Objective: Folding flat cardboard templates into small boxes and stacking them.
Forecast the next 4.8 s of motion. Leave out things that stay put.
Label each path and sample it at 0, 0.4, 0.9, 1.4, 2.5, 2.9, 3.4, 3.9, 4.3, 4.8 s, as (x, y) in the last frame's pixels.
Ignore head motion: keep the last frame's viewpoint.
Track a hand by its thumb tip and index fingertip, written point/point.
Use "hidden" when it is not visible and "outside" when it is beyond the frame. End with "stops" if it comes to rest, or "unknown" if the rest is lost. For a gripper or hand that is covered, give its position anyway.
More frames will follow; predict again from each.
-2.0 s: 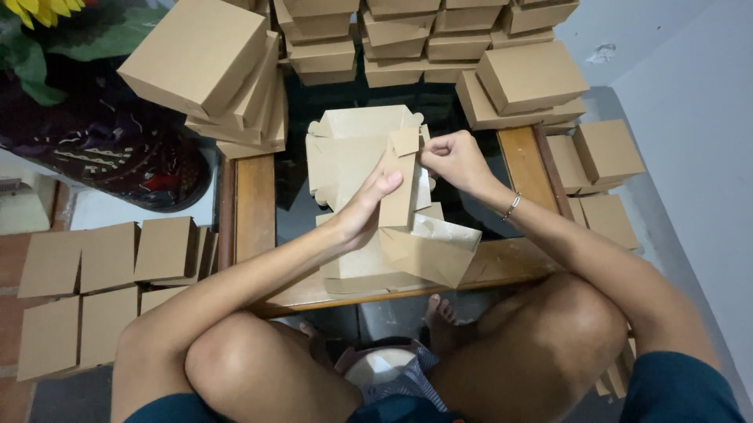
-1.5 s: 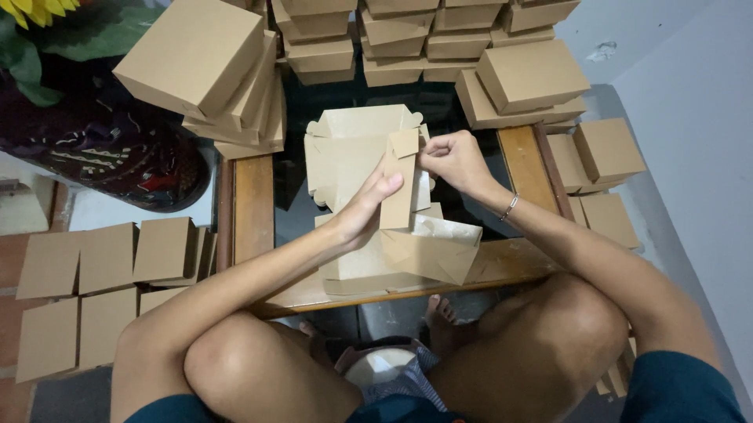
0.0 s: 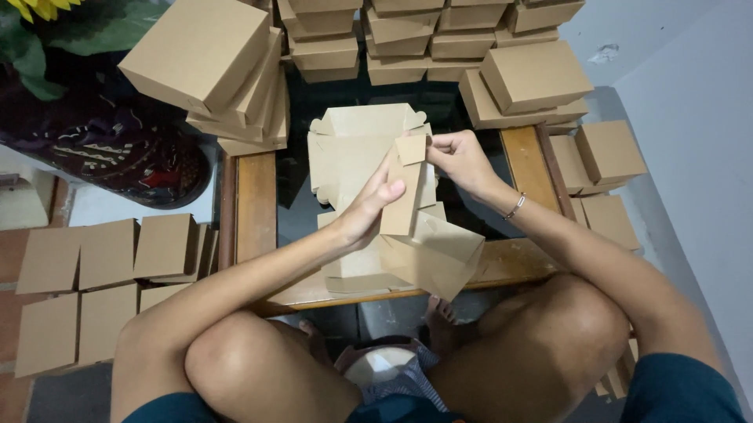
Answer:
brown cardboard box: (421, 217) (410, 189) (421, 173) (439, 154) (389, 177) (388, 181) (373, 159) (357, 162) (353, 159) (357, 150)
left hand: (410, 179)/(406, 131) (390, 198)/(360, 102) (363, 200)/(330, 99) (425, 246)/(397, 135) (417, 250)/(396, 220) (422, 260)/(413, 227) (434, 216)/(420, 182) (414, 157)/(418, 150) (399, 135)/(408, 152) (390, 126)/(407, 142)
right hand: (418, 152)/(413, 155) (410, 180)/(404, 169) (443, 152)/(442, 149) (453, 123)/(446, 119) (431, 159)/(441, 154) (436, 178)/(435, 177) (426, 157)/(422, 130) (421, 151)/(430, 130) (427, 149)/(423, 142) (428, 155)/(427, 150)

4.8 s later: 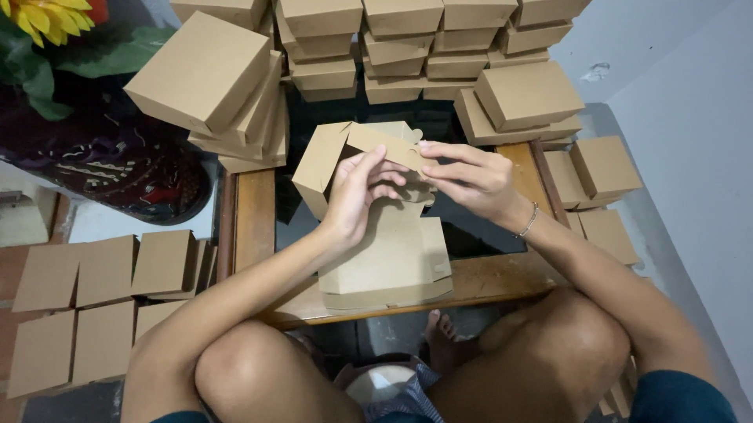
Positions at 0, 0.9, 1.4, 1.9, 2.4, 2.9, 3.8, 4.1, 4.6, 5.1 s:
brown cardboard box: (353, 168) (355, 162) (354, 159) (354, 164) (355, 168) (353, 191) stops
left hand: (384, 145)/(401, 160) (380, 142)/(397, 154) (375, 145)/(389, 153) (388, 148)/(403, 155) (404, 161)/(405, 150) (420, 176)/(412, 158) (405, 166)/(413, 163) stops
right hand: (422, 172)/(420, 168) (429, 169)/(419, 160) (426, 171)/(420, 161) (419, 166)/(416, 141) (418, 165)/(415, 151) (417, 164)/(408, 153) (415, 167)/(408, 155) (417, 164)/(406, 157) (411, 155)/(402, 155) (411, 150)/(406, 153)

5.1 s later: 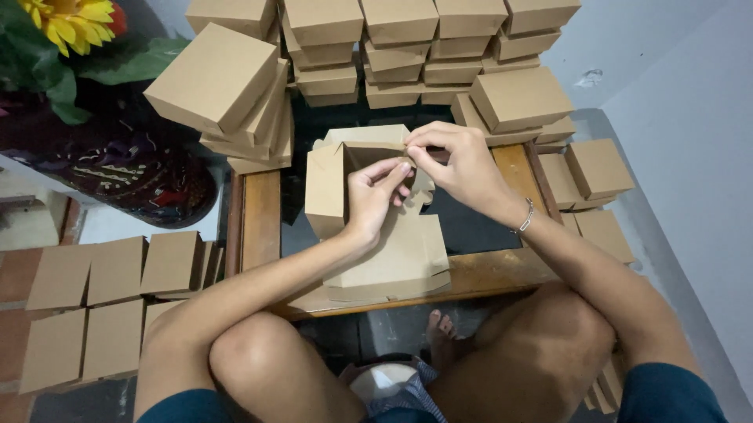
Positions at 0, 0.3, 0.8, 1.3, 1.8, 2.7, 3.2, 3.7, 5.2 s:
brown cardboard box: (356, 183) (357, 184) (357, 179) (355, 178) (355, 179) (356, 180) (353, 177) (354, 173) (373, 203)
left hand: (409, 164)/(409, 157) (410, 165)/(410, 155) (408, 165)/(409, 157) (405, 163)/(406, 152) (407, 165)/(406, 157) (407, 165)/(405, 157) (402, 159)/(400, 153) (399, 161)/(400, 144) (418, 242)/(460, 223)
right hand: (408, 146)/(403, 149) (412, 145)/(406, 150) (411, 149)/(405, 153) (407, 150)/(403, 154) (408, 153)/(407, 156) (409, 156)/(406, 158) (404, 167)/(401, 153) (403, 156)/(402, 151) (408, 168)/(414, 172)

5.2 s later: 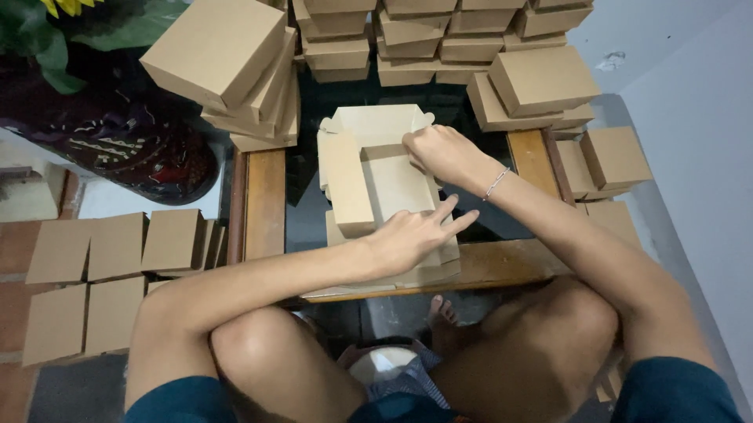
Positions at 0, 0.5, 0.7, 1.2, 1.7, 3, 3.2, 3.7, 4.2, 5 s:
brown cardboard box: (380, 190) (380, 189) (380, 189) (380, 185) (380, 176) (418, 171) (417, 148) (425, 132) (432, 146) (431, 159)
left hand: (426, 233)/(471, 215) (426, 233)/(471, 215) (425, 233)/(469, 216) (422, 233)/(466, 214) (451, 245)/(464, 215) (400, 219)/(397, 125) (399, 180)/(376, 88) (407, 186)/(374, 78) (418, 226)/(402, 101) (431, 222)/(436, 172)
right hand: (418, 154)/(424, 159) (416, 153)/(421, 157) (416, 153)/(423, 158) (418, 153)/(426, 161) (420, 154)/(418, 147) (440, 133)/(436, 120) (467, 107)/(448, 90) (468, 186)/(450, 84) (475, 248)/(448, 84) (462, 248)/(436, 108)

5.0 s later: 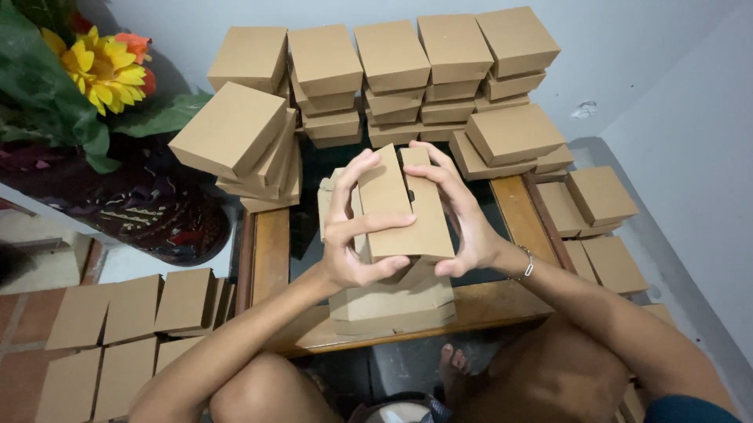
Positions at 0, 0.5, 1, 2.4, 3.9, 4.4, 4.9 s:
brown cardboard box: (405, 208) (400, 206) (406, 217) (404, 228) (395, 199) (394, 200) (398, 194)
left hand: (410, 262)/(410, 219) (405, 256)/(405, 228) (371, 201)/(375, 176) (386, 184)/(387, 173) (400, 223)/(378, 169) (394, 228)/(388, 165) (404, 229)/(375, 176)
right hand: (438, 284)/(407, 165) (439, 287)/(413, 170) (437, 292)/(411, 173) (467, 229)/(402, 168) (400, 213)/(400, 166) (387, 225)/(386, 172) (417, 197)/(426, 149)

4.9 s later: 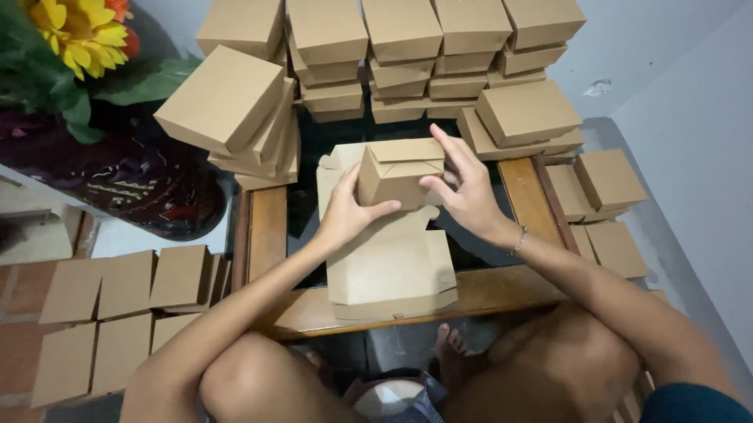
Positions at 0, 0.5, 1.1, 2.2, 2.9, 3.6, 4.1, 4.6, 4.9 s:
brown cardboard box: (401, 173) (396, 178) (394, 162) (387, 181) (388, 175) (395, 180) (480, 119) (528, 92) (531, 89)
left hand: (406, 210)/(378, 153) (403, 209)/(386, 180) (394, 193)/(335, 133) (397, 198)/(359, 142) (397, 199)/(355, 140) (385, 210)/(353, 155) (463, 160)/(430, 103) (526, 95)/(478, 78) (502, 81)/(468, 91)
right hand: (422, 177)/(434, 125) (402, 191)/(411, 140) (419, 176)/(440, 113) (399, 191)/(394, 149) (447, 191)/(412, 153) (431, 232)/(423, 163) (510, 155)/(529, 109) (554, 109)/(572, 85) (578, 89)/(570, 86)

